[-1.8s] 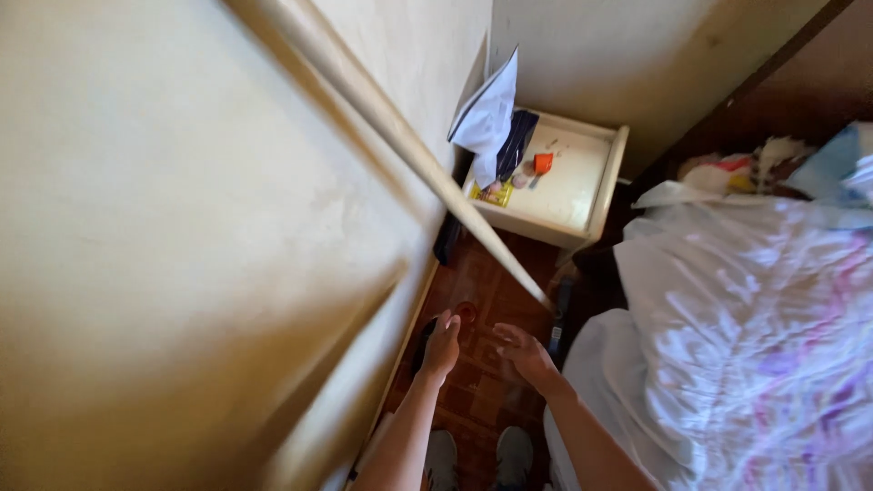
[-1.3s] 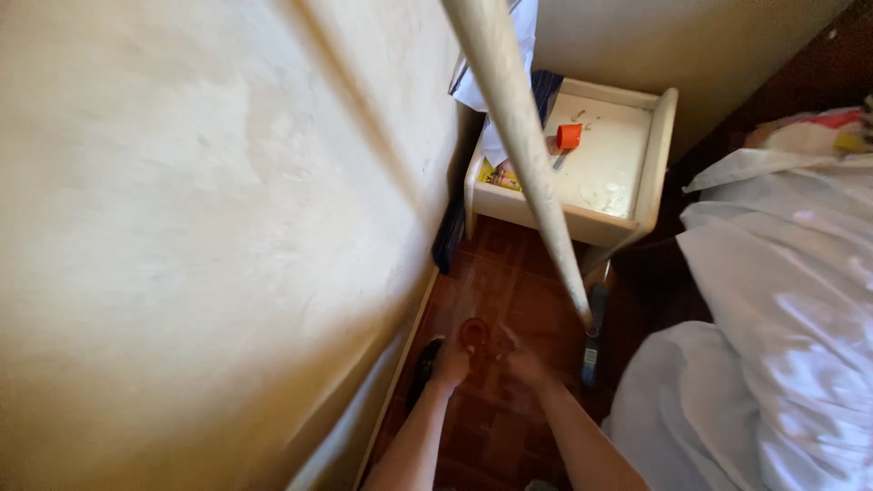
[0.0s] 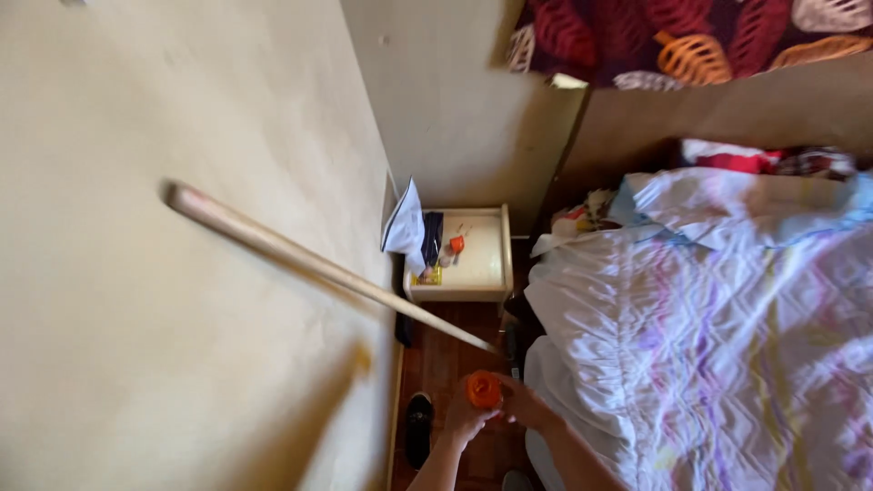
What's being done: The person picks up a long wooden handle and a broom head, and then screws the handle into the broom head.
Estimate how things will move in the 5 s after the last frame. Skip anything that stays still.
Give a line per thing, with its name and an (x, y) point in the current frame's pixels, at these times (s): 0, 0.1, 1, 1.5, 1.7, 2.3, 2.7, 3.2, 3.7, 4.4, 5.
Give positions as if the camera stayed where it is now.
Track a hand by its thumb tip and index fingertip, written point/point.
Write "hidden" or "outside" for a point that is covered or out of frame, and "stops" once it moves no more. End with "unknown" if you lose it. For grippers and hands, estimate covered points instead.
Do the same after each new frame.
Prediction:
broom with long wooden handle: (375, 293) (375, 293) (375, 293) (375, 293) (375, 293) (375, 293) (375, 293) (375, 293) (375, 293) (413, 303) (557, 319)
orange plastic bottle: (482, 391) (489, 380) (488, 260) (480, 249) (480, 249) (482, 236) stops
left hand: (500, 408)/(484, 378) (507, 396)/(494, 366) (495, 285)/(478, 255) (487, 272)/(470, 249) (486, 272)/(470, 250) (484, 263)/(469, 241) (502, 235)/(479, 212) (479, 263)/(458, 232) (429, 330)/(414, 299) (393, 265)/(384, 256) (653, 304)/(629, 308)
right hand: (497, 405)/(490, 376) (503, 392)/(498, 361) (510, 286)/(498, 257) (499, 270)/(488, 246) (497, 269)/(486, 248) (506, 255)/(502, 236) (556, 238)/(528, 218) (518, 273)/(512, 241) (502, 345)/(491, 294) (544, 355)/(531, 304) (542, 341)/(542, 325)

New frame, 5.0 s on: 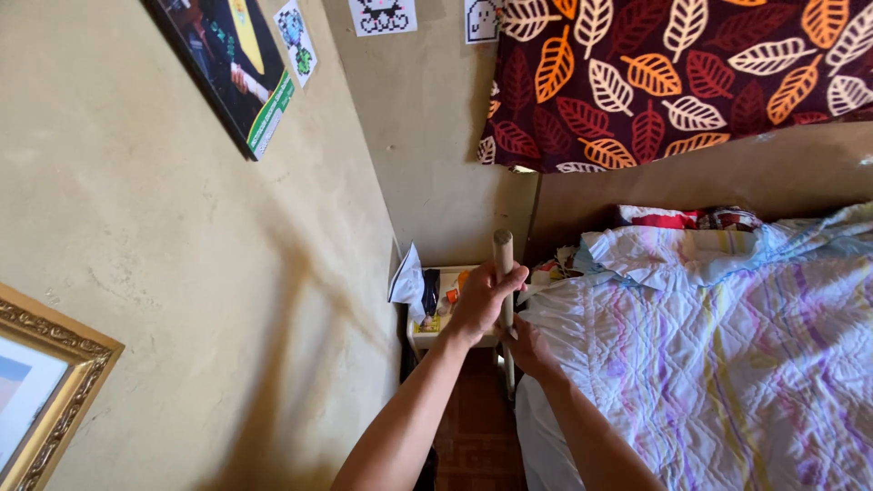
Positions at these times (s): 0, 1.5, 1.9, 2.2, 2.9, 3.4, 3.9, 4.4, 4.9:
broom with long wooden handle: (506, 311) (506, 321) (490, 336) (465, 369) hidden hidden (474, 368) hidden hidden
left hand: (524, 271)/(523, 280) (518, 270)/(504, 298) (511, 249)/(485, 284) (503, 268)/(483, 310) (496, 300)/(485, 338) (497, 290)/(486, 337) (474, 345)/(471, 373) (459, 454)/(449, 489) (479, 469)/outside
right hand: (500, 330)/(500, 321) (494, 334)/(498, 323) (465, 353)/(478, 360) (458, 324)/(443, 313) (479, 301)/(465, 309) (458, 321)/(443, 327) (439, 373)/(434, 356) (416, 439)/(414, 421) (429, 448)/(437, 448)

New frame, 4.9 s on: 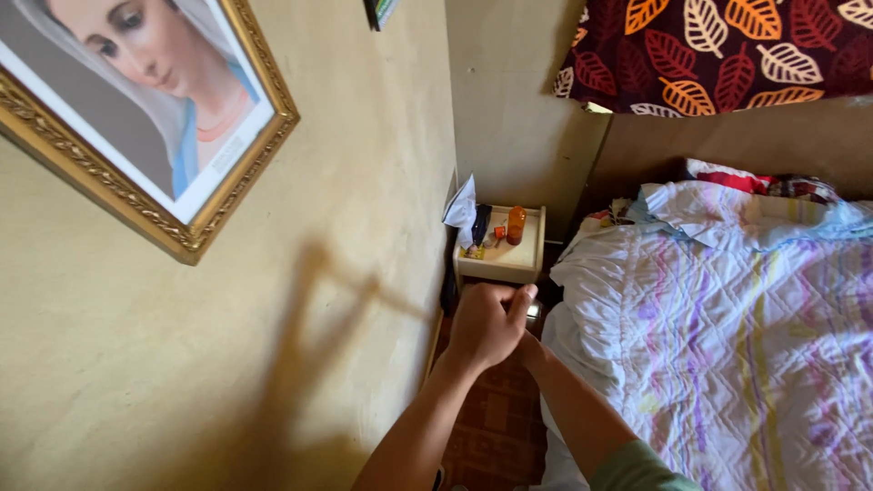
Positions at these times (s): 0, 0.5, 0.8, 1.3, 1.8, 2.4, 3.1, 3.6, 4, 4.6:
broom with long wooden handle: hidden hidden (490, 328) (508, 437) outside outside outside (556, 457) (542, 457) outside
left hand: (533, 288)/(519, 322) (561, 280)/(541, 317) (576, 312)/(552, 347) (566, 360)/(545, 393) (558, 445)/(526, 483) (533, 458)/outside (540, 447)/(527, 484) (595, 489)/outside (557, 465)/outside outside
right hand: (477, 318)/(483, 321) (559, 300)/(546, 323) (576, 313)/(552, 340) (490, 389)/(487, 365) (489, 439)/(485, 407) (484, 420)/(457, 422) (455, 448)/(456, 436) (548, 413)/(541, 422) (524, 440)/(526, 423) (516, 488)/(515, 457)

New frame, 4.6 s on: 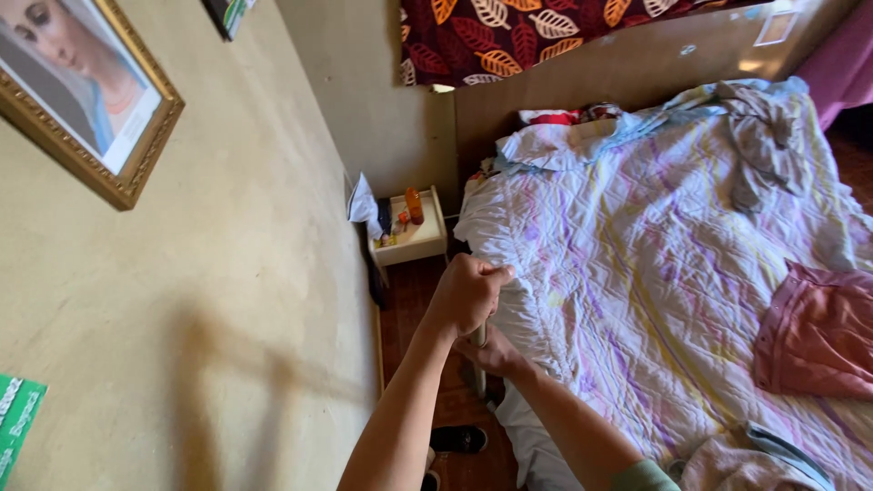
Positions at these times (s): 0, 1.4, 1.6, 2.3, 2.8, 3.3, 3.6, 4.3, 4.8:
broom with long wooden handle: (479, 337) (460, 317) (474, 320) (469, 363) (510, 298) (552, 289) (552, 293) (487, 338) (487, 338)
left hand: (511, 267)/(490, 304) (454, 278)/(447, 312) (476, 286)/(464, 318) (461, 250)/(449, 269) (518, 268)/(488, 234) (565, 254)/(547, 227) (569, 249)/(550, 225) (501, 257)/(486, 243) (419, 277)/(405, 270)
right hand: (456, 344)/(450, 326) (439, 320)/(439, 309) (450, 320)/(439, 324) (435, 330)/(428, 315) (497, 275)/(502, 281) (553, 272)/(552, 269) (550, 295)/(551, 283) (496, 316)/(509, 330) (437, 318)/(443, 326)

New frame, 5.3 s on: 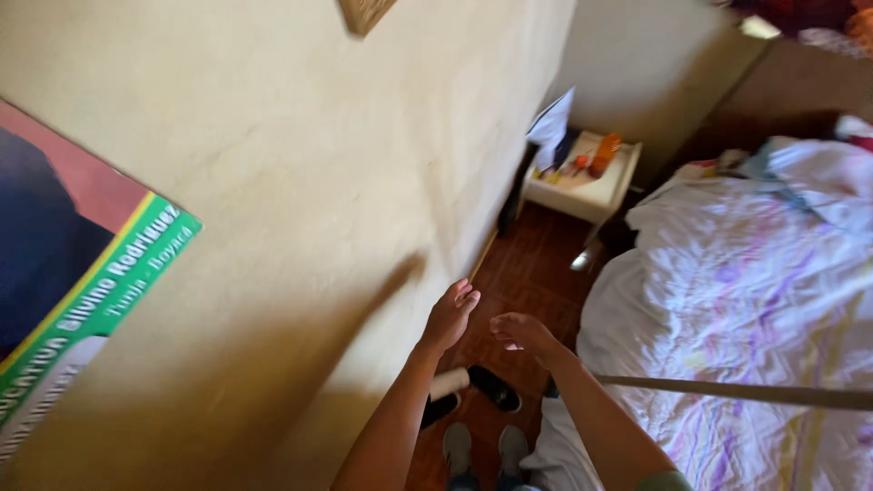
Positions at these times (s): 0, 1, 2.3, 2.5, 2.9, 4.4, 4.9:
white bottle with blue band: (447, 383) (447, 383) (441, 355) (458, 328) (468, 287) (482, 288) (482, 288)
left hand: (475, 292)/(465, 279) (418, 368)/(413, 372) (453, 349)/(432, 337) (473, 321)/(450, 303) (478, 287)/(463, 269) (507, 272)/(502, 249) (566, 292)/(555, 255)
right hand: (497, 319)/(493, 326) (445, 359)/(441, 356) (463, 337)/(459, 338) (476, 309)/(466, 312) (487, 276)/(475, 278) (533, 264)/(515, 263) (610, 302)/(581, 286)

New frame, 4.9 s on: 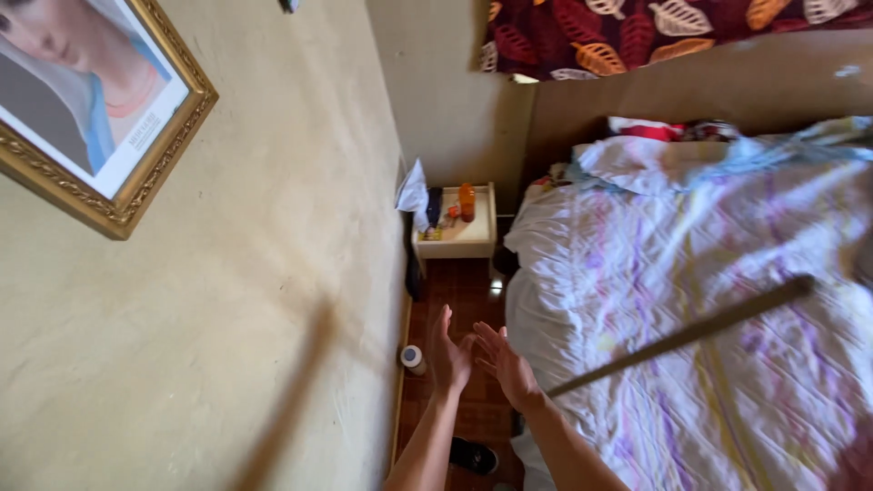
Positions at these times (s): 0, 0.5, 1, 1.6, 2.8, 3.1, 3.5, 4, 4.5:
broom with long wooden handle: (641, 356) (641, 356) (629, 365) (526, 304) (493, 349) (502, 304) (498, 401) outside outside
left hand: (469, 336)/(446, 306) (578, 349)/(568, 310) (708, 370)/(700, 331) (591, 245)/(581, 233) (529, 230)/(517, 274) (542, 283)/(534, 315) (489, 396)/(492, 437) outside outside
right hand: (506, 329)/(481, 324) (592, 374)/(564, 365) (604, 366)/(622, 338) (506, 284)/(508, 270) (462, 318)/(454, 312) (479, 326)/(474, 318) (490, 398)/(490, 388) outside/(442, 478) outside

